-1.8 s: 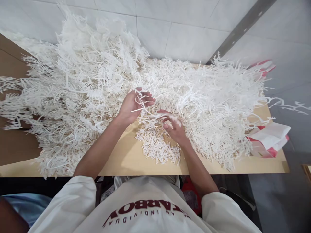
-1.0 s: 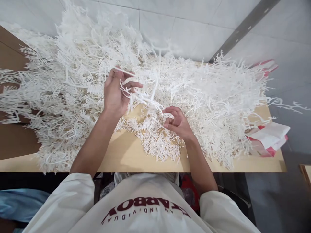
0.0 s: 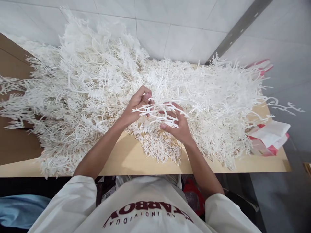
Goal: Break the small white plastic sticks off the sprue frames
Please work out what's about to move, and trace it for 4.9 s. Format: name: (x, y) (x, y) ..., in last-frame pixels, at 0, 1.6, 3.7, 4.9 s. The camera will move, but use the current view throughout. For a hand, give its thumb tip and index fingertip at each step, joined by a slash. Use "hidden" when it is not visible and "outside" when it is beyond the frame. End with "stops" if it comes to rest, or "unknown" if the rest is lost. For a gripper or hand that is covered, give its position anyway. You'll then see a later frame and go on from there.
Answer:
bare white plastic sprue frame: (160, 113) (277, 86) (275, 82) (275, 82)
white plastic sprue frame with small sticks: hidden (155, 117) (161, 103) (157, 100)
left hand: (154, 96)/(152, 100) (151, 113)/(150, 115) (159, 86)/(168, 75) (160, 87)/(162, 85)
right hand: (161, 125)/(167, 104) (208, 95)/(199, 90) (157, 96)/(157, 83) (165, 84)/(165, 81)

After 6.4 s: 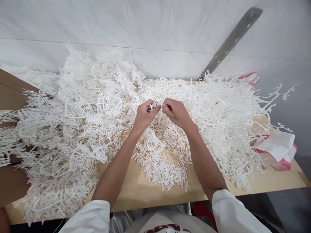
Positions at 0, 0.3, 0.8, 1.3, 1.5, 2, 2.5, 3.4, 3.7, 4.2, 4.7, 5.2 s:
left hand: (160, 106)/(156, 110) (151, 99)/(149, 104) (165, 108)/(159, 100) (162, 108)/(160, 111) (160, 109)/(157, 112) (160, 108)/(158, 111) (151, 105)/(153, 103) (159, 109)/(157, 104) (160, 109)/(158, 107) (160, 109)/(160, 110) (162, 109)/(161, 110) (162, 114)/(161, 115)
right hand: (164, 107)/(167, 111) (162, 110)/(169, 118) (160, 106)/(158, 102) (162, 106)/(163, 110) (162, 108)/(165, 113) (163, 109)/(170, 112) (166, 106)/(171, 112) (161, 108)/(165, 114) (162, 108)/(166, 112) (162, 105)/(161, 108) (161, 107)/(159, 108) (162, 112)/(164, 116)

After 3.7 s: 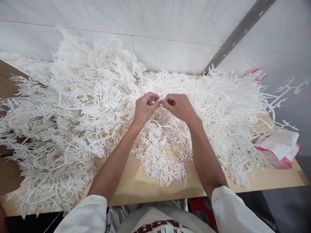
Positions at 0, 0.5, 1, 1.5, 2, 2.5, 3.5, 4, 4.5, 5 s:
left hand: (161, 102)/(159, 100) (160, 102)/(161, 103) (163, 102)/(162, 103) (163, 108)/(162, 108) (161, 100)/(159, 101) (160, 102)/(159, 102) (155, 98)/(152, 95) (162, 103)/(161, 104) (160, 101)/(155, 106) (167, 98)/(164, 102)
right hand: (163, 101)/(167, 106) (163, 98)/(162, 101) (163, 99)/(160, 101) (163, 105)/(165, 110) (166, 97)/(165, 99) (161, 102)/(163, 110) (161, 102)/(159, 98) (162, 100)/(162, 100) (164, 93)/(162, 93) (181, 82)/(181, 84)

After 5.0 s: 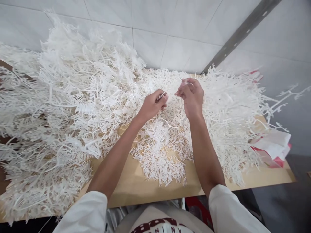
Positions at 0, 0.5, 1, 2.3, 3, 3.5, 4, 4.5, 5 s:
left hand: (169, 97)/(166, 101) (170, 96)/(163, 99) (167, 97)/(162, 100) (167, 99)/(162, 104) (159, 104)/(158, 106) (156, 97)/(155, 100) (160, 101)/(158, 103) (161, 96)/(158, 100) (164, 100)/(159, 103)
right hand: (184, 80)/(184, 82) (168, 92)/(166, 96) (170, 89)/(167, 97) (171, 97)/(170, 100) (163, 103)/(166, 107) (167, 96)/(165, 92) (162, 103)/(164, 107) (162, 97)/(161, 103) (161, 105)/(165, 108)

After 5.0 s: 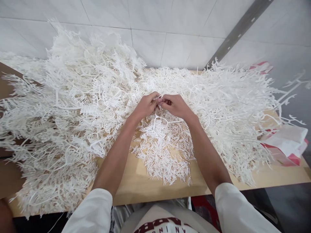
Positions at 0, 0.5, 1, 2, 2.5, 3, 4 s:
left hand: (165, 98)/(160, 102) (166, 94)/(163, 99) (154, 82)/(156, 86) (165, 94)/(162, 96) (161, 90)/(157, 95) (156, 85)/(155, 89) (155, 89)/(158, 90)
right hand: (162, 104)/(166, 107) (165, 101)/(168, 105) (174, 91)/(169, 93) (164, 101)/(167, 104) (165, 100)/(168, 108) (164, 90)/(165, 93) (166, 94)/(164, 92)

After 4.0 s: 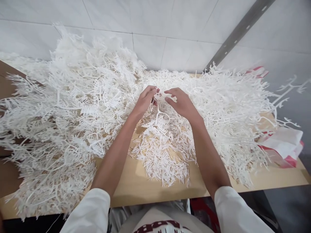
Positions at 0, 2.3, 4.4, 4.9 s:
white plastic sprue frame with small sticks: (158, 113) (161, 112) (164, 112) (160, 120)
right hand: (165, 95)/(163, 93) (167, 97)/(169, 97) (171, 96)/(171, 96) (164, 114)/(163, 113)

